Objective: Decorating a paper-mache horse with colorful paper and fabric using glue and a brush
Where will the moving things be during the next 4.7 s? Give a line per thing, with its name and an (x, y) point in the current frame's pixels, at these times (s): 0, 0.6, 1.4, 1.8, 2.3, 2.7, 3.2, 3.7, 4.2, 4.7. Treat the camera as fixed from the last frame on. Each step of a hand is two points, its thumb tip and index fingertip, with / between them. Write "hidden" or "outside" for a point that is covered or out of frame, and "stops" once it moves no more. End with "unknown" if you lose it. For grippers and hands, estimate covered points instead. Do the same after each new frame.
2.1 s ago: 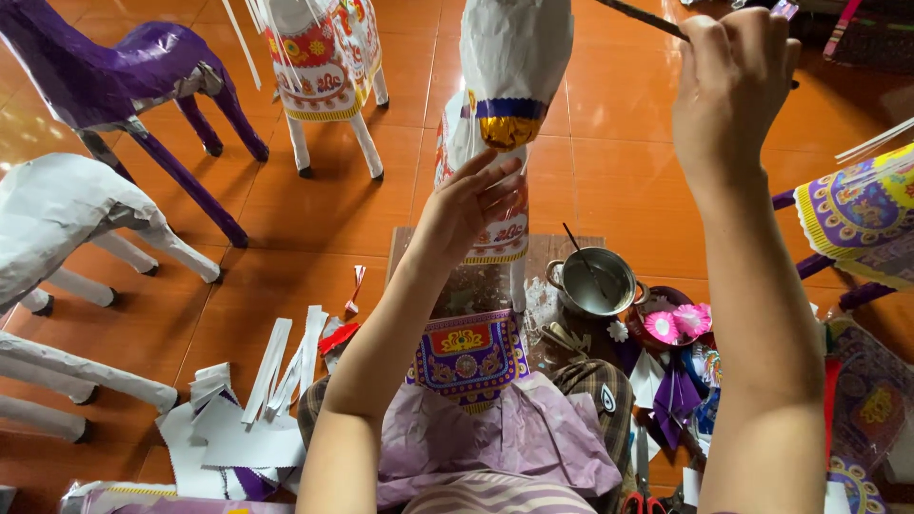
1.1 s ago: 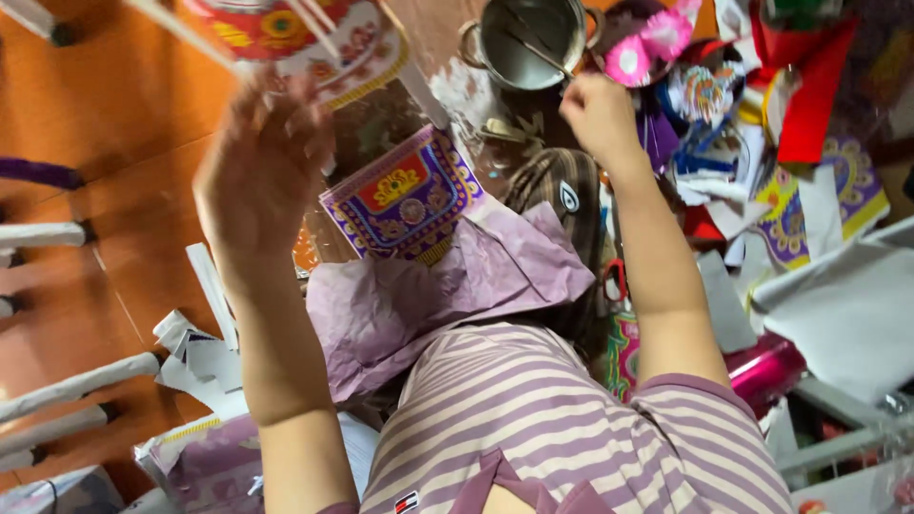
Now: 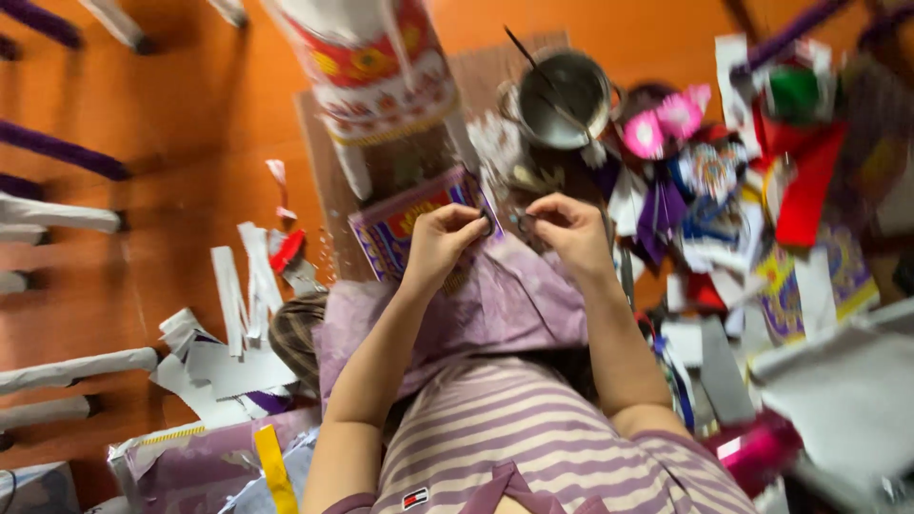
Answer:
paper eye cutout: (483, 221) outside outside outside (340, 8) outside outside outside outside outside
small stack of paper eye cutouts: (526, 218) (517, 176) (559, 219) hidden hidden hidden hidden hidden hidden hidden
left hand: (485, 224)/(483, 216) outside outside (283, 15)/outside (368, 42)/(345, 33) outside outside outside outside outside
right hand: (531, 227)/(528, 210) (520, 176)/(516, 169) (558, 219)/(561, 212) (590, 244)/(594, 246) (372, 44)/(372, 8) outside outside outside outside outside

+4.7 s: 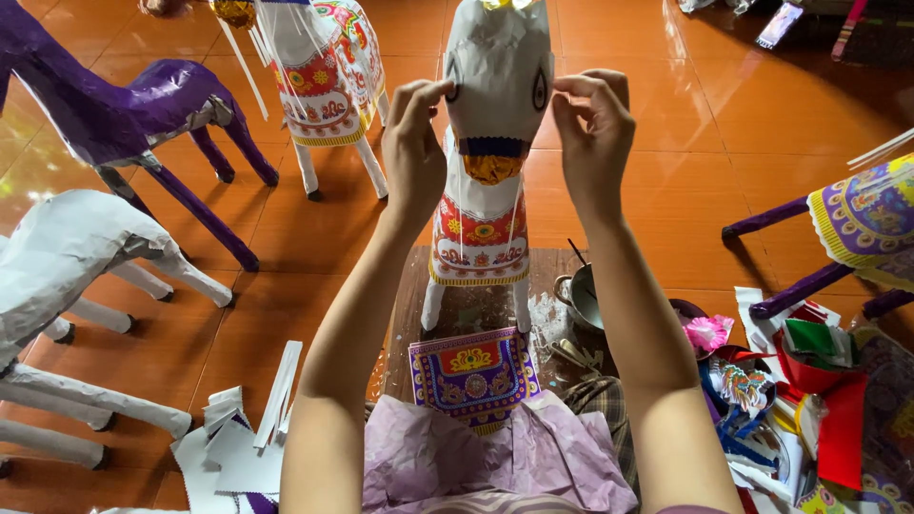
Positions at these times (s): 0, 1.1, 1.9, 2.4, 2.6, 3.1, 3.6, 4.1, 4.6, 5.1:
red serrated paper cutout with white back: hidden hidden hidden hidden hidden hidden hidden hidden (479, 380) (490, 397)
stack of red serrated paper cutouts with white backs: hidden hidden (380, 357) (380, 357) (380, 357) (380, 357) (380, 357) (379, 355) (486, 383) (668, 392)
left hand: (427, 125)/(452, 84) (420, 215)/(428, 188) (448, 365)/(456, 362) (435, 367)/(440, 360) (426, 370)/(427, 362) (371, 375)/(373, 367) (342, 382)/(341, 375) (375, 354)/(377, 355) (487, 391)/(477, 369) (494, 398)/(488, 397)
right hand: (549, 93)/(551, 88) (651, 171)/(644, 171) outside outside (794, 501)/(793, 502) (737, 437)/(732, 430) (650, 400)/(651, 398) (657, 397)/(656, 398) (511, 407)/(510, 381) (653, 407)/(668, 399)

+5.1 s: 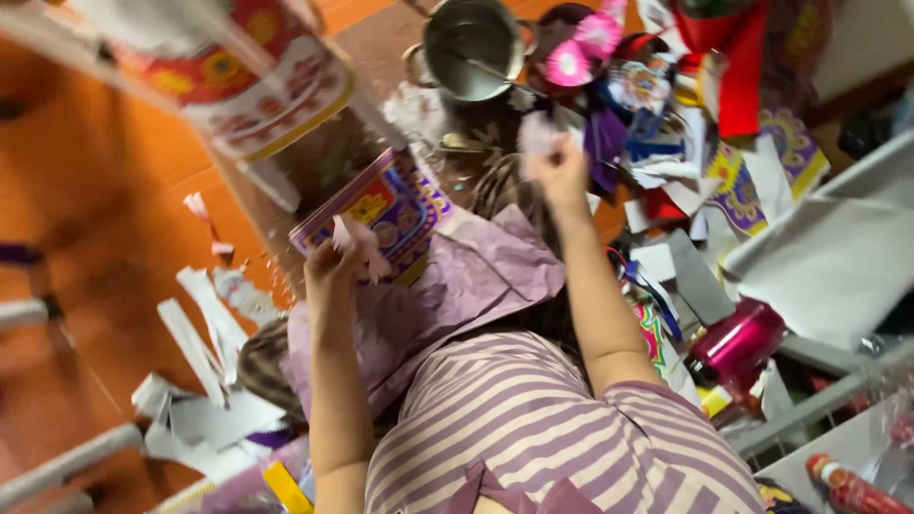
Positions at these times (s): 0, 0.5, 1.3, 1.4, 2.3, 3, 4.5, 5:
red serrated paper cutout with white back: (360, 246) (395, 234) (293, 232) (252, 206) outside outside outside outside
stack of red serrated paper cutouts with white backs: (537, 138) (656, 136) hidden hidden hidden hidden hidden hidden
left hand: (364, 244)/(357, 246) (396, 236)/(385, 223) (322, 204)/(310, 197) (295, 186)/(281, 185) outside outside outside outside
right hand: (529, 161)/(540, 145) (650, 140)/(655, 116) (286, 169)/(260, 139) (270, 157)/(227, 78) outside outside outside outside

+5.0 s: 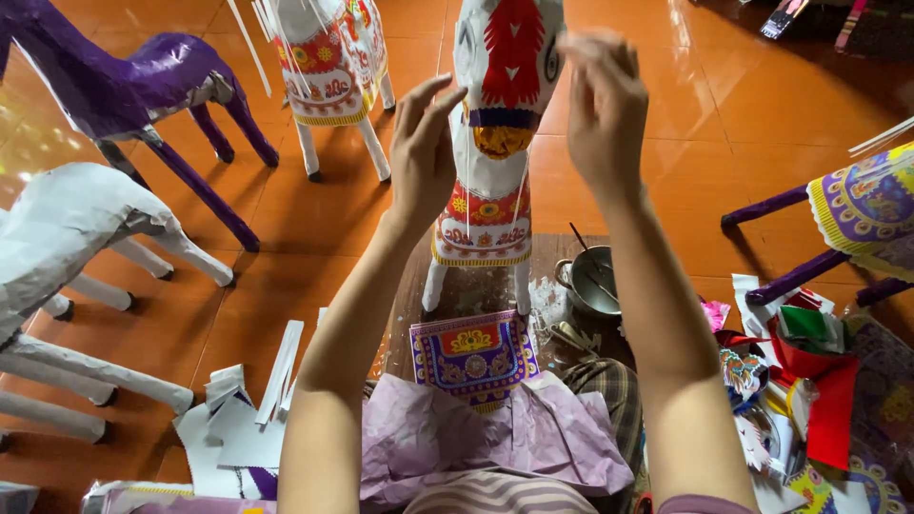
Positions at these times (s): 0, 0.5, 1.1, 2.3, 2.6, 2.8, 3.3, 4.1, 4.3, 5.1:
white paper-mache horse with gold muzzle: (488, 174) (488, 174) (488, 174) (488, 174) (488, 174) (488, 174) (488, 174) (490, 188) (486, 187) (489, 245)
blue craft knife: hidden hidden hidden (662, 430) (667, 432) (710, 398) (627, 350) (595, 351) (612, 301) (663, 107)
left hand: (446, 119)/(465, 90) (403, 187)/(413, 163) (377, 360)/(381, 355) (361, 381)/(367, 374) (371, 349)/(377, 341) (417, 273)/(399, 231) (467, 197)/(424, 205) (504, 140)/(493, 153) (500, 172)/(492, 168) (492, 316)/(487, 278)
right hand: (570, 58)/(554, 44) (602, 81)/(606, 92) (503, 327)/(498, 326) (672, 462)/(671, 457) (659, 439)/(668, 445) (694, 396)/(704, 406) (620, 350)/(626, 347) (590, 347)/(592, 345) (606, 297)/(607, 296) (654, 89)/(661, 90)

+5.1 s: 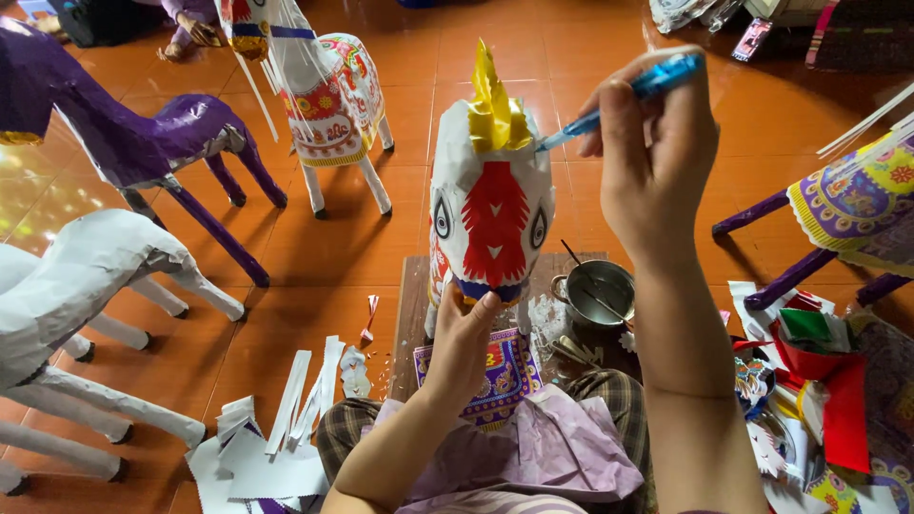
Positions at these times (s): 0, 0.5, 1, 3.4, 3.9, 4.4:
white paper-mache horse with gold muzzle: (488, 243) (485, 246) (478, 252) (492, 222) (498, 221) (504, 223)
blue craft knife: (621, 100) (572, 86) (467, 102) hidden (565, 91) hidden
left hand: (492, 301)/(488, 271) (489, 301)/(485, 269) (496, 294)/(491, 266) (502, 210)/(506, 212) (501, 212)/(513, 209) (508, 212)/(520, 202)
right hand: (610, 84)/(617, 85) (557, 69)/(567, 76) (461, 93)/(479, 93) unknown

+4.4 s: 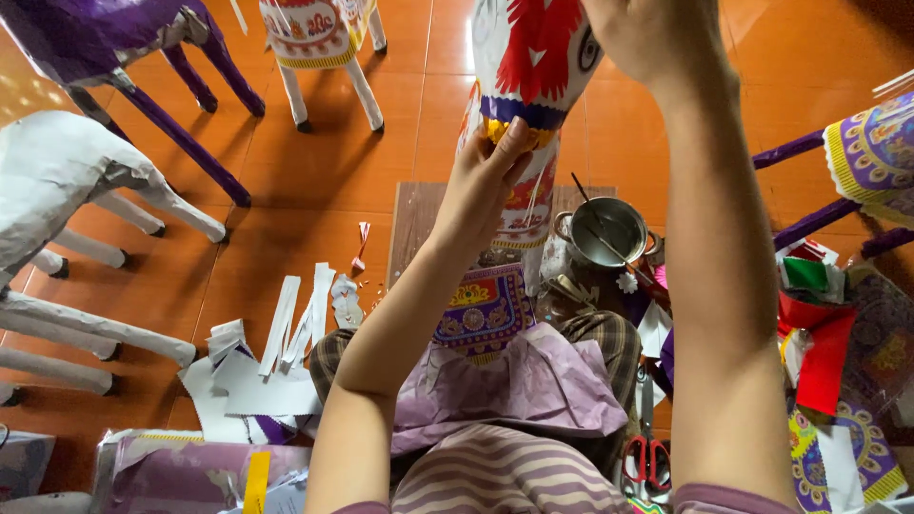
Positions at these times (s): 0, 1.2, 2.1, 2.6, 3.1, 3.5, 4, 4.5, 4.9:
white paper-mache horse with gold muzzle: (514, 143) (474, 173) (496, 221) stops
folded white paper triangle: hidden (689, 327) (689, 327) (676, 333) (621, 310) (542, 327) (516, 330) (523, 324) (507, 320)
left hand: (517, 131)/(528, 120) (446, 274)/(434, 259) (451, 325)/(443, 310) (458, 341)/(452, 325) (524, 340)/(529, 323) (515, 346)/(516, 343) (509, 343)/(511, 329) (499, 336)/(507, 338) (511, 337)/(510, 312)

